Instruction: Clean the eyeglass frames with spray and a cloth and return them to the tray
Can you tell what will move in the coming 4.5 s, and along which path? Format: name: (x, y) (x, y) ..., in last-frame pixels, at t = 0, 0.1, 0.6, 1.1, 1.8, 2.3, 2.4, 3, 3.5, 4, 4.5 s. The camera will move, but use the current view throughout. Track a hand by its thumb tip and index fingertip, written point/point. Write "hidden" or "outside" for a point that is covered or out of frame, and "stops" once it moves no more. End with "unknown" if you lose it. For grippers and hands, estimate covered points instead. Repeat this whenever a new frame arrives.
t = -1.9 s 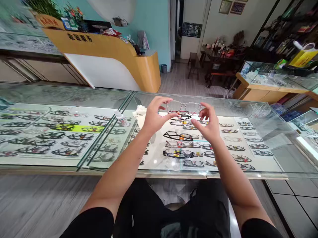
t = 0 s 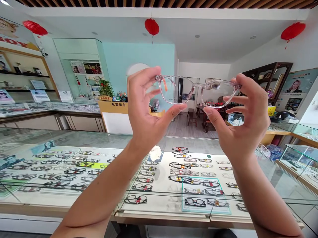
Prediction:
clear pink eyeglasses: (198, 91) (198, 91) (200, 93) (205, 95) (197, 98) (186, 132) (185, 138) (182, 145) (181, 147) (181, 147) (182, 149)
left hand: (188, 113)/(163, 70) (188, 113)/(162, 68) (190, 113)/(165, 70) (191, 112)/(170, 75) (190, 122)/(174, 85) (181, 140)/(175, 127) (181, 144)/(175, 133) (180, 150)/(175, 141) stops
right hand: (208, 111)/(236, 76) (209, 111)/(239, 75) (211, 112)/(243, 76) (214, 115)/(242, 83) (205, 111)/(225, 88) (197, 135)/(198, 128) (196, 137)/(195, 134) (193, 144)/(192, 143) (193, 144)/(191, 143) (191, 145)/(190, 147) (191, 147)/(189, 148)

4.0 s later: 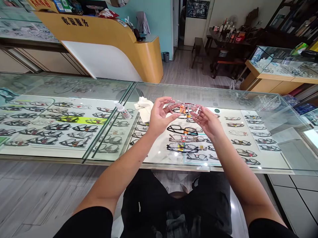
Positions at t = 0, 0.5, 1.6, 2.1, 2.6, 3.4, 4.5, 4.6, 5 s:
clear pink eyeglasses: (183, 109) (185, 112) (187, 125) (191, 112) (189, 112) (185, 125) stops
dark gray thin-rimmed eyeglasses: (185, 117) (185, 117) (185, 117) (185, 117) (185, 117) (185, 117) (190, 111) (190, 109) (189, 107)
left hand: (181, 117)/(171, 100) (179, 118)/(172, 100) (179, 125)/(184, 105) (187, 118)/(185, 117) (185, 114)/(184, 114) (184, 122)/(183, 122) (189, 113)/(187, 112) (191, 111)/(188, 111) (192, 111)/(186, 112)
right hand: (201, 106)/(198, 107) (201, 108)/(196, 110) (190, 124)/(186, 127) (192, 113)/(191, 115) (198, 110)/(196, 112) (210, 102)/(207, 108) (214, 99)/(210, 108) (213, 99)/(211, 108) (200, 114)/(201, 106)

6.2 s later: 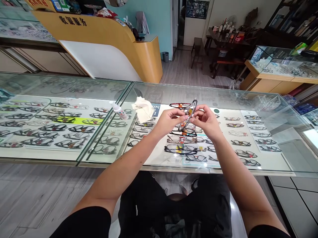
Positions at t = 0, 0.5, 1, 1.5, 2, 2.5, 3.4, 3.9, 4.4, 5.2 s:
dark gray thin-rimmed eyeglasses: (189, 114) (186, 113) (185, 103) (186, 104) (194, 112) (193, 111) (176, 97) (190, 108) (198, 108) (201, 106)
small white spray bottle: (120, 111) (120, 111) (120, 111) (120, 111) (120, 111) (120, 111) (120, 111) (120, 111) (120, 111) (122, 103)
left hand: (191, 118)/(186, 119) (185, 112)/(179, 115) (181, 107)/(177, 110) (184, 109)/(180, 112) (193, 120)/(188, 119) (190, 116)/(186, 115) (175, 102)/(172, 102) (190, 117)/(187, 116) (141, 89)/(140, 88) (127, 100)/(122, 102)
right hand: (189, 120)/(195, 112) (199, 114)/(202, 107) (208, 109)/(212, 103) (198, 117)/(202, 108) (191, 120)/(196, 112) (192, 118)/(196, 115) (196, 113)/(201, 116) (181, 123)/(182, 117) (190, 117)/(187, 113) (195, 112)/(192, 110)

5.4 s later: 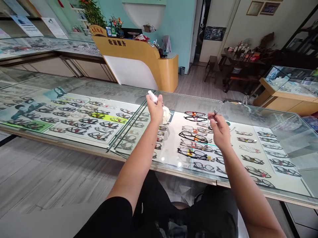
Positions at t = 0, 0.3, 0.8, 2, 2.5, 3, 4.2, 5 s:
dark gray thin-rimmed eyeglasses: (217, 114) (213, 115) (206, 118) (205, 118) (210, 117) stops
small white spray bottle: (154, 99) (182, 110) (184, 115) (191, 123) (194, 123) hidden (145, 106) (145, 106)
left hand: (161, 94)/(156, 98) (186, 102)/(184, 107) (178, 98)/(185, 119) (197, 115)/(192, 126) (198, 116)/(193, 125) unknown
right hand: (212, 120)/(208, 118) (208, 121)/(203, 119) (204, 124)/(199, 123) (205, 124)/(198, 123) (209, 120)/(202, 118) stops

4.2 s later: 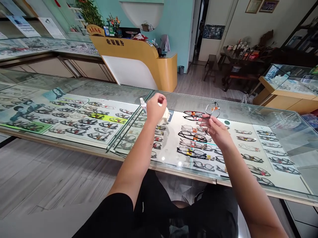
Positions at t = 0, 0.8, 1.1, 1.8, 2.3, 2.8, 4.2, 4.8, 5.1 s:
dark gray thin-rimmed eyeglasses: (210, 115) (210, 115) (210, 115) (209, 115) (211, 116) (211, 116) (211, 115) (207, 118) (201, 121)
cream cleaning cloth: (164, 116) (161, 110) (162, 109) (168, 114) (177, 112) (172, 117) (184, 102) (191, 111) (190, 117)
left hand: (164, 101)/(164, 99) (169, 123)/(166, 122) (167, 122)/(166, 119) (169, 112)/(170, 109) (176, 105)/(174, 100) (167, 119)/(164, 117) (186, 94)/(178, 88) (194, 100)/(187, 105) (195, 111)/(186, 112)
right hand: (209, 119)/(203, 117) (209, 119)/(203, 117) (209, 119)/(203, 117) (209, 118)/(203, 118) (210, 117)/(204, 117) (210, 118)/(204, 117) (210, 118)/(203, 117) (207, 122)/(200, 121) (202, 126)/(195, 125)

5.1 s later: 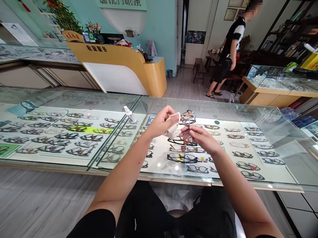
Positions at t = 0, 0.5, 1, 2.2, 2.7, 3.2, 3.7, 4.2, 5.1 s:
cream cleaning cloth: (173, 124) (176, 127) (178, 128) (193, 125) (187, 122) stops
left hand: (180, 117)/(172, 118) (183, 121)/(174, 121) (184, 119)/(168, 128) (188, 124)/(184, 126) (184, 121)/(187, 120) (185, 122)/(185, 126) (189, 131)/(187, 125) (188, 131)/(189, 125) (188, 124)/(187, 124)
right hand: (189, 131)/(182, 131) (186, 136)/(179, 137) (186, 136)/(179, 139) (185, 136)/(177, 137) (188, 133)/(181, 136) (186, 135)/(183, 141) (188, 134)/(183, 139) (189, 134)/(185, 140) (186, 135)/(182, 140)

